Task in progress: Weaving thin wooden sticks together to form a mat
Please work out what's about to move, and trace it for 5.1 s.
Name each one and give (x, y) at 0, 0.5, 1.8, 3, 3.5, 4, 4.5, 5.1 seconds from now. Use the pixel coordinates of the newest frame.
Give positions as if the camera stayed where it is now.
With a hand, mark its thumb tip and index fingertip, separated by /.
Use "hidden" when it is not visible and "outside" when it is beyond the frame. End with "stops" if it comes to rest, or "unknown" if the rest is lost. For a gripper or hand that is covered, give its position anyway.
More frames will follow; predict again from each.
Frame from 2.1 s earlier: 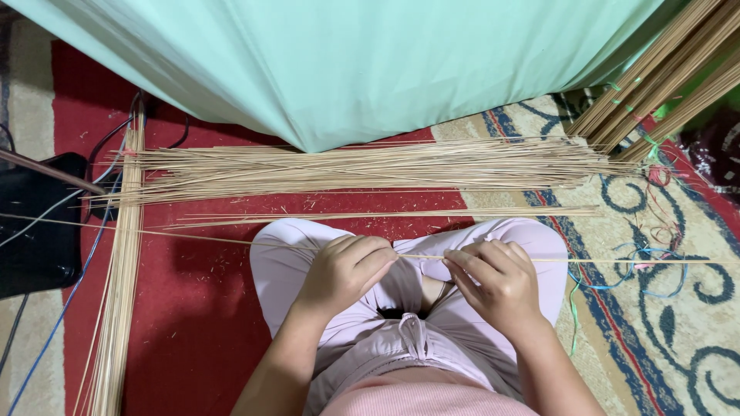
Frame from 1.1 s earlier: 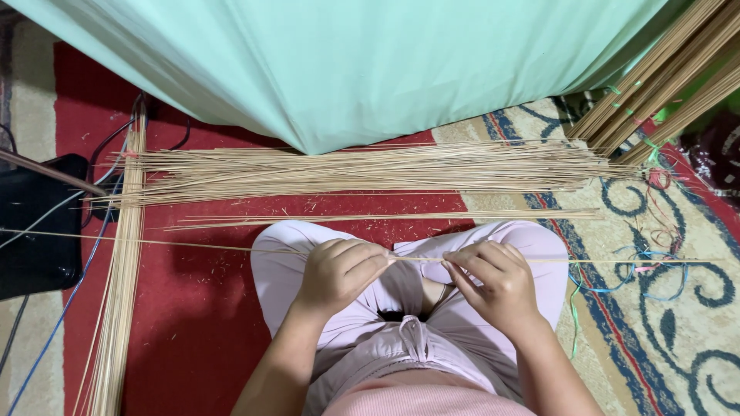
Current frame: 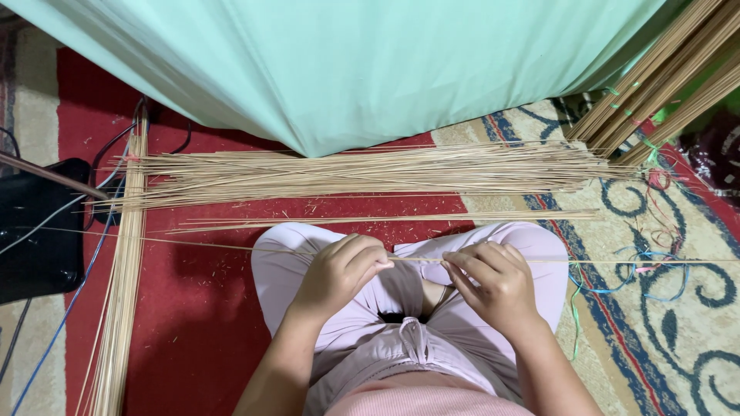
thin wooden stick: (395, 259) (395, 257) (397, 259) (394, 257) (394, 258) (393, 259) (386, 257) (380, 260)
left hand: (385, 260)/(385, 259) (389, 265)/(386, 249) (381, 259)/(381, 259) (381, 262)/(383, 246) (380, 261)/(383, 256) (360, 248)/(367, 243) (375, 259)/(378, 256) (386, 269)/(385, 248)

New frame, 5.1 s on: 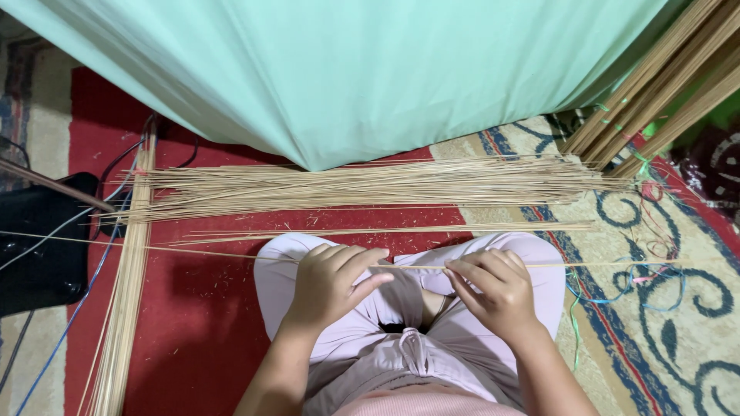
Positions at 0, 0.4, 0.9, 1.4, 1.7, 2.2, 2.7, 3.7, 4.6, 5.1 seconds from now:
thin wooden stick: (382, 266) (370, 234) (360, 230) hidden hidden hidden hidden hidden hidden hidden
thin wooden stick: hidden hidden hidden hidden hidden (358, 209) (342, 217) (318, 216) (281, 225) (279, 221)
left hand: (388, 275)/(387, 253) (367, 240)/(361, 239) (326, 224)/(327, 231) (339, 227)/(340, 229) (356, 214)/(354, 213) (354, 212)/(353, 207) (357, 217)/(357, 219) (383, 217)/(380, 217) (354, 222)/(356, 221) (350, 222)/(352, 223)
right hand: (450, 267)/(448, 267) (479, 234)/(476, 230) (475, 222)/(473, 221) (476, 225)/(477, 228) (449, 217)/(454, 220) (506, 226)/(506, 224) (487, 218)/(483, 215) (457, 211)/(454, 208) (482, 216)/(486, 207) (486, 219)/(488, 211)

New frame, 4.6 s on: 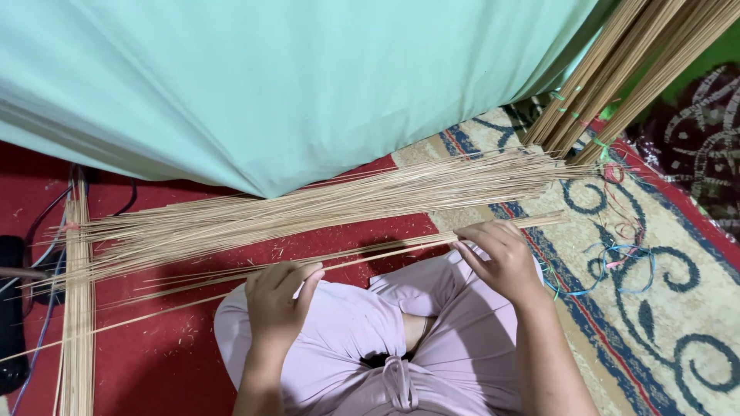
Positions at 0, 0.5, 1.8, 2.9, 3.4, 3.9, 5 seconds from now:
thin wooden stick: (231, 295) (226, 296) (218, 308) (196, 334) (169, 342) (160, 342) (153, 342)
left hand: (317, 272)/(320, 270) (312, 279)/(313, 280) (314, 281)/(311, 286) (362, 294)/(352, 290) (375, 297)/(350, 297) (364, 288)/(347, 312) (381, 295)/(369, 303)
right hand: (454, 246)/(457, 236) (459, 251)/(460, 243) (470, 242)/(460, 252) (436, 272)/(425, 266) (441, 282)/(439, 276) (441, 282)/(440, 277) (438, 287)/(437, 283)

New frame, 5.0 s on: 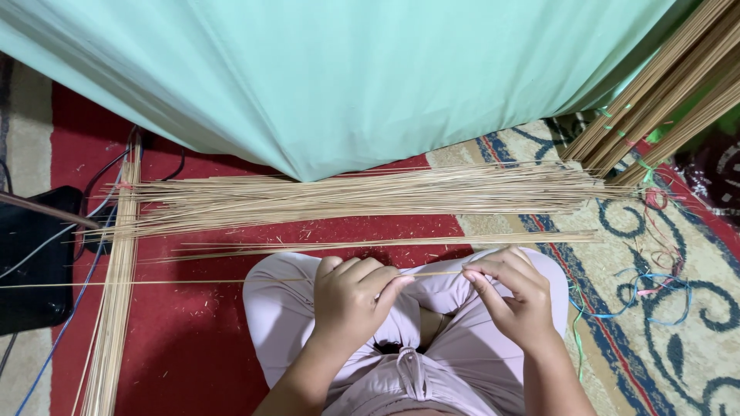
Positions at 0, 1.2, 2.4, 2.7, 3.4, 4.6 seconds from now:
thin wooden stick: (202, 282) (201, 271) (209, 256) (204, 267) (197, 276) (195, 276)
left hand: (411, 274)/(398, 281) (406, 284)/(391, 281) (393, 272)/(394, 277) (389, 270)/(389, 267) (398, 277)/(391, 289) (379, 279)/(374, 290)
right hand: (467, 274)/(467, 271) (473, 285)/(475, 278) (472, 285)/(473, 280) (476, 281)/(479, 277) (471, 291)/(469, 287) (471, 287)/(470, 280)

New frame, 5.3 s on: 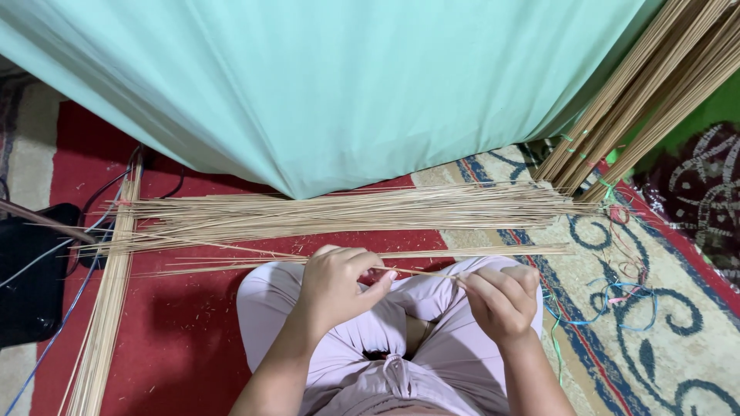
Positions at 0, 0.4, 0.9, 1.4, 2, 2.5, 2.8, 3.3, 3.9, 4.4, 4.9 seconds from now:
thin wooden stick: (220, 246) (222, 259) (220, 279) (204, 276) (197, 282) (196, 274) (195, 274) (195, 273) (195, 275) (194, 278) (199, 296)
left hand: (389, 276)/(380, 273) (391, 272)/(388, 279) (399, 274)/(393, 279) (409, 275)/(399, 279) (402, 287)/(392, 279) (391, 293)/(383, 285) (380, 283)/(381, 290) (375, 282)/(379, 289) (380, 282)/(383, 285) (379, 281)/(390, 276) (406, 279)/(389, 273)
right hand: (464, 282)/(464, 277) (480, 285)/(482, 279) (475, 269)/(476, 269) (470, 276)/(468, 271) (465, 272)/(458, 274) (460, 278)/(453, 277) (461, 277)/(456, 276) (460, 276)/(455, 275) (458, 274)/(455, 273) (459, 274)/(456, 273) (436, 270)/(433, 266)

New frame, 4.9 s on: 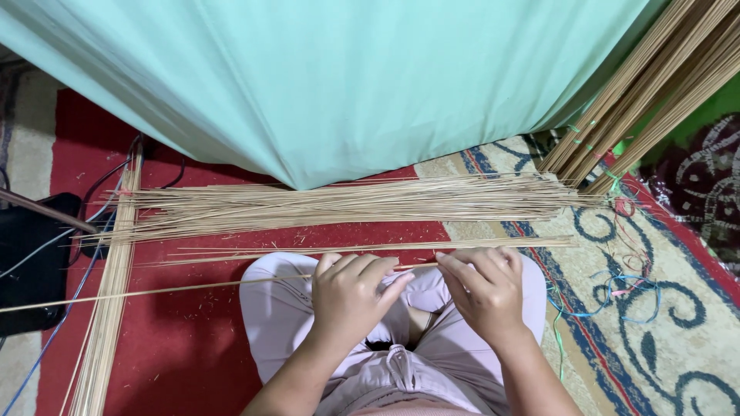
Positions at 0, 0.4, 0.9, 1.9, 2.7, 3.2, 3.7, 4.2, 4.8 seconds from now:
thin wooden stick: (202, 287) (202, 285) (204, 285) (223, 271) (226, 257) (231, 276) (226, 276) (228, 278) (222, 276)
left hand: (411, 272)/(394, 266) (399, 268)/(390, 277) (391, 276)/(395, 276) (397, 274)/(400, 274) (370, 251)/(372, 253) (402, 274)/(399, 273) (392, 279)/(399, 271) (392, 271)/(400, 268) (388, 271)/(395, 265)
right hand: (441, 262)/(439, 258) (439, 274)/(434, 266) (443, 271)/(436, 263) (444, 268)/(441, 259) (448, 278)/(458, 283) (458, 270)/(455, 260) (448, 273)/(450, 275) (457, 266)/(454, 283) (449, 269)/(447, 276)

